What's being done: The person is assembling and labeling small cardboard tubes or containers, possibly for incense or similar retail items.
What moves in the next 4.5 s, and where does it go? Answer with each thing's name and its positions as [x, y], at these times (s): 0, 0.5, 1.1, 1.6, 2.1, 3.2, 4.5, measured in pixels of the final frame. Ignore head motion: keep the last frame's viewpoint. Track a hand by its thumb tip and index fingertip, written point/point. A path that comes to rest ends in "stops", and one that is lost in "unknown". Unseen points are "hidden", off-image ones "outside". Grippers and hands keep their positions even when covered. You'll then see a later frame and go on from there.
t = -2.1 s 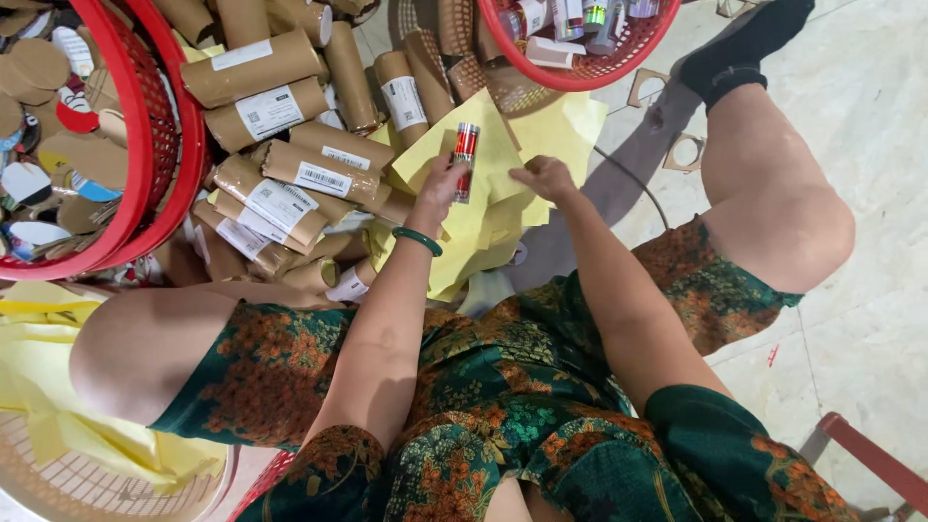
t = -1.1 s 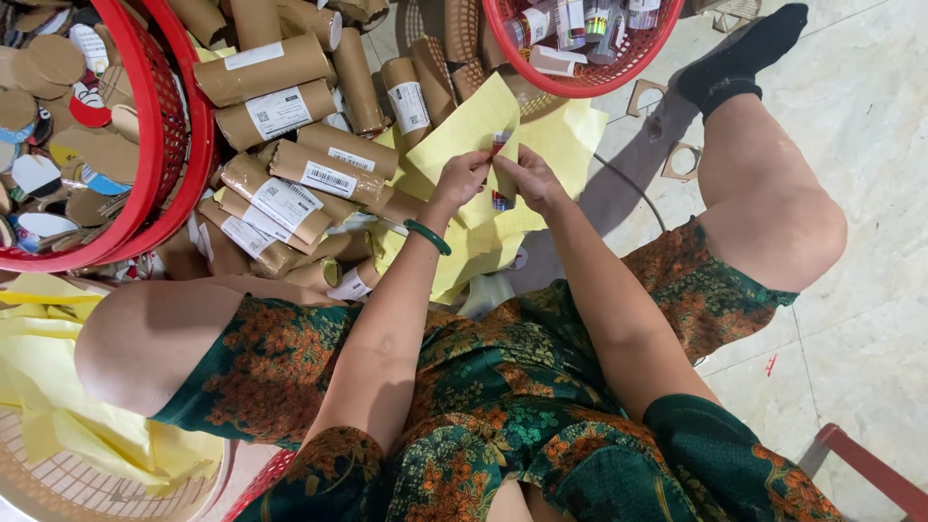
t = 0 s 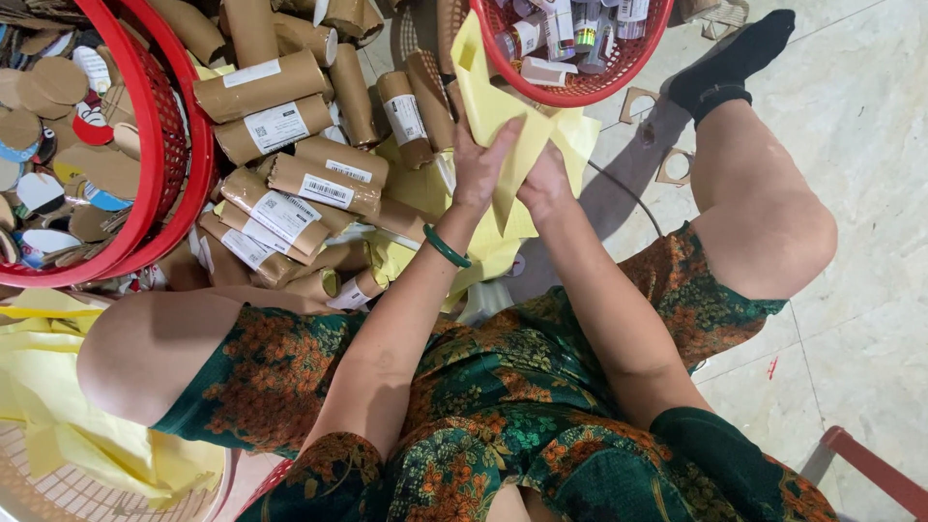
yellow paper sheet: [503, 123] [473, 108] [506, 111] [505, 160] [501, 177] [468, 138] hidden
brown cardboard tube: [469, 93] [469, 93] [469, 93] [469, 93] [469, 93] [519, 133] [514, 149]
left hand: [509, 121]/[496, 104] [472, 101]/[474, 98] [510, 144]/[493, 105] [507, 181]/[505, 148] [502, 199]/[498, 160] [473, 150]/[463, 117] [492, 142]/[490, 136]
right hand: [520, 130]/[511, 122] [496, 130]/[495, 120] [531, 115]/[529, 116] [529, 152]/[516, 139] [511, 171]/[514, 167] [504, 158]/[522, 109] [480, 166]/[512, 102]

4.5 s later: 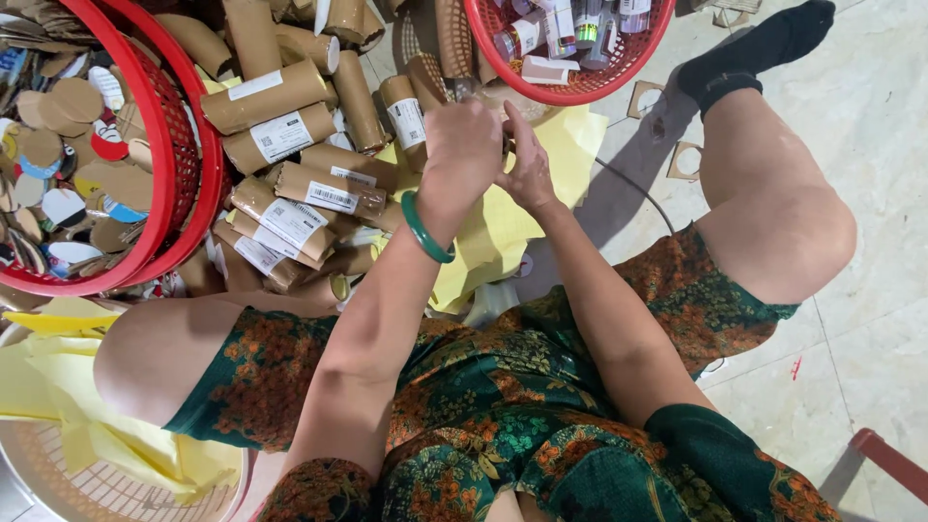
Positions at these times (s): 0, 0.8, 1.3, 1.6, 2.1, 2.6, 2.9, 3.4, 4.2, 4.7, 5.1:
brown cardboard tube: [506, 151] [486, 154] [492, 162] [499, 166] [499, 173] [492, 175] [486, 163] [475, 181] stops
white barcode label: [548, 70] [548, 70] [548, 70] [548, 70] [548, 70] [534, 74] [537, 71] [485, 87] [464, 108] [471, 98] [484, 105]
left hand: [488, 143]/[487, 136] [490, 169]/[483, 126] [501, 160]/[498, 128] [497, 159]/[496, 133] [496, 160]/[492, 155] [490, 170]/[490, 160] [490, 188]/[494, 176] [490, 124]/[496, 124] [464, 110]/[468, 100] [462, 104]/[441, 84] [496, 125]/[492, 119]
right hand: [478, 166]/[508, 100] [498, 175]/[510, 114] [514, 141]/[512, 132] [506, 157]/[516, 144] [507, 164]/[515, 147] [542, 78]/[545, 69] [538, 75]/[543, 55] [511, 119]/[502, 104] [510, 117]/[513, 119] stops

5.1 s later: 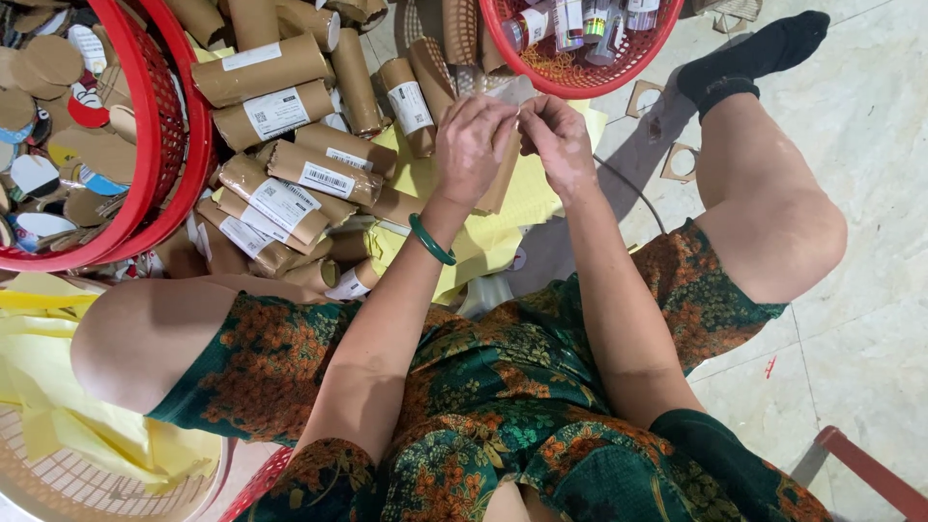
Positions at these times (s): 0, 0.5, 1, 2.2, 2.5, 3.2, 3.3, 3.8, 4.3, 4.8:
brown cardboard tube: [497, 174] [497, 174] [497, 174] [497, 174] [497, 174] [507, 141] [508, 142] [524, 145] [509, 161] [469, 160]
white barcode label: [506, 96] [508, 106] [505, 109] [420, 74] [473, 106] [520, 161] [521, 162] [526, 154] [506, 159] [473, 158]
left hand: [512, 118]/[510, 111] [507, 125]/[504, 115] [500, 118]/[496, 118] [419, 89]/[424, 90] [507, 128]/[512, 125] [513, 207]/[505, 166] [509, 202]/[503, 161] [527, 194]/[503, 160] [518, 162]/[506, 176] [502, 185]/[506, 184]
right hand: [522, 112]/[523, 118] [518, 119]/[525, 121] [516, 117]/[519, 120] [588, 160]/[590, 155] [526, 116]/[510, 108] [542, 166]/[541, 157] [541, 167]/[541, 158] [533, 154]/[545, 150] [524, 130]/[519, 127] [502, 117]/[491, 127]

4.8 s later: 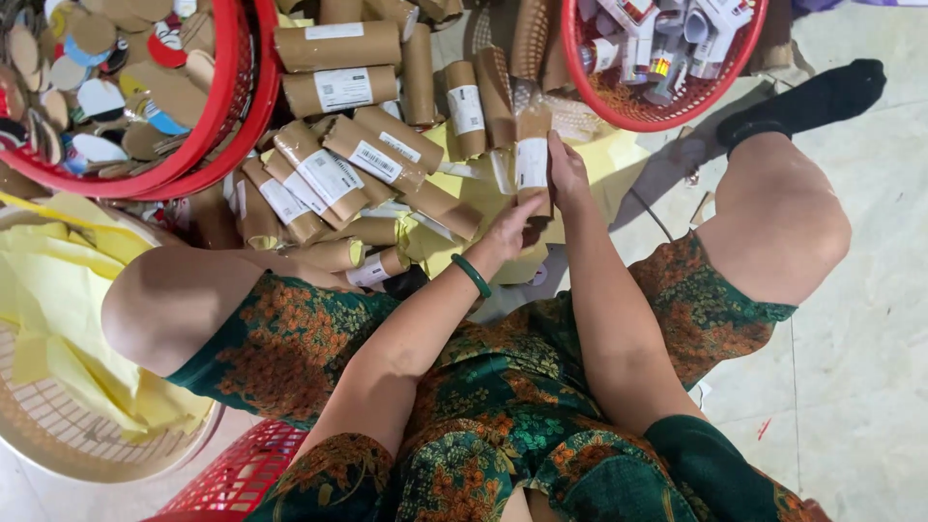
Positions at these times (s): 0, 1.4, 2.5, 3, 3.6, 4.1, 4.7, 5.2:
brown cardboard tube: [532, 162] [405, 115] stops
white barcode label: [531, 162] [418, 122] stops
brown cardboard tube: hidden hidden outside [498, 21] [530, 111] [516, 155] [544, 175] [544, 175]
brown cardboard tube: hidden hidden [536, 40] [531, 47] [562, 122] [556, 167] [572, 178] [572, 178]
red and white sticker roll: hidden hidden outside outside hidden hidden [691, 10] [593, 86]
white barcode label: hidden hidden hidden hidden hidden hidden [683, 18] [589, 101]
left hand: [542, 196]/[543, 197] [490, 130]/[485, 114] [492, 22]/outside [504, 84]/[471, 73] [525, 165]/[502, 151] [504, 196]/[482, 183] [573, 123]/[573, 120] [591, 91]/[593, 64]
right hand: [555, 131]/[539, 139] [511, 130]/[503, 125] [523, 103]/[551, 79] [513, 103]/[552, 77] [540, 167]/[565, 151] [557, 160]/[561, 154] [708, 45]/[709, 48] [635, 129]/[627, 124]

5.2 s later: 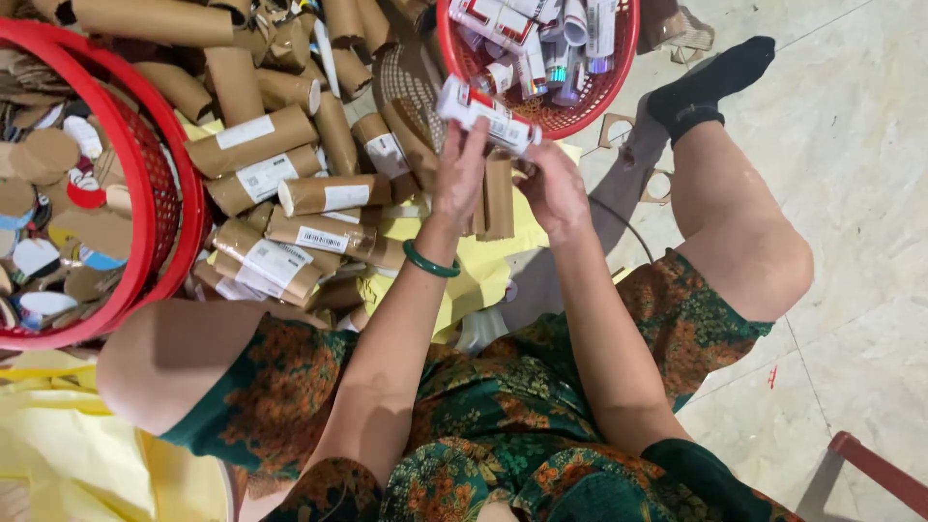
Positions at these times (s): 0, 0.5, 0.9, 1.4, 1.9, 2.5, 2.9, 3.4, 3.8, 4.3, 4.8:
red and white sticker roll: [489, 116] [466, 147] [419, 132] [470, 165] [484, 168] [480, 182] [461, 188] [446, 181] [450, 177] [472, 176] [484, 177]
white barcode label: [497, 125] [464, 151] [422, 134] [474, 161] [557, 105] [544, 105] stops
yellow paper sheet: [500, 249] [500, 249] [500, 249] [500, 249] [500, 249] [500, 249] [546, 188] [472, 237] [378, 285] [430, 221] [408, 203]
left hand: [484, 124]/[480, 97] [464, 129]/[481, 122] [404, 115]/[419, 112] [474, 141]/[460, 133] [500, 189]/[494, 170] [492, 184]/[490, 177] [475, 187]/[474, 184] [454, 177]/[454, 171] [450, 176]/[447, 161] [459, 170]/[461, 157] [465, 175]/[467, 171]
right hand: [539, 144]/[531, 140] [479, 169]/[483, 160] [519, 138]/[524, 134] [481, 159]/[481, 146] [582, 105]/[583, 100] [539, 176]/[543, 171] [537, 200]/[542, 192] [505, 185]/[501, 184] [504, 175]/[490, 164] [502, 163]/[488, 154] [481, 172]/[494, 151]

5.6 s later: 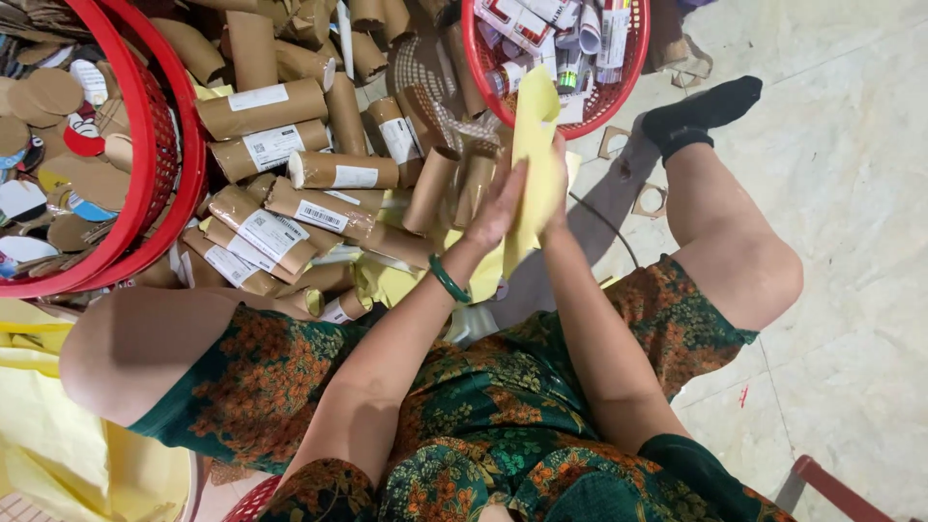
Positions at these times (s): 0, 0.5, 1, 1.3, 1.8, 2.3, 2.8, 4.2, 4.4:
yellow paper sheet: [532, 167] [501, 160] [452, 133] [476, 150] [484, 128] [502, 177] [476, 182] [487, 195] [541, 157]
left hand: [532, 178]/[522, 148] [498, 157]/[483, 143] [447, 146]/[450, 138] [485, 158]/[483, 134] [501, 160]/[477, 132] [496, 191]/[502, 156] [486, 202]/[485, 164] [470, 152]/[493, 159] [476, 149]/[486, 155]
right hand: [536, 147]/[538, 128] [526, 156]/[518, 149] [472, 179]/[483, 138] [482, 174]/[480, 150] [487, 193]/[497, 168] [515, 177]/[511, 164] [513, 176]/[516, 173] [491, 182]/[472, 158] [515, 160]/[516, 141]

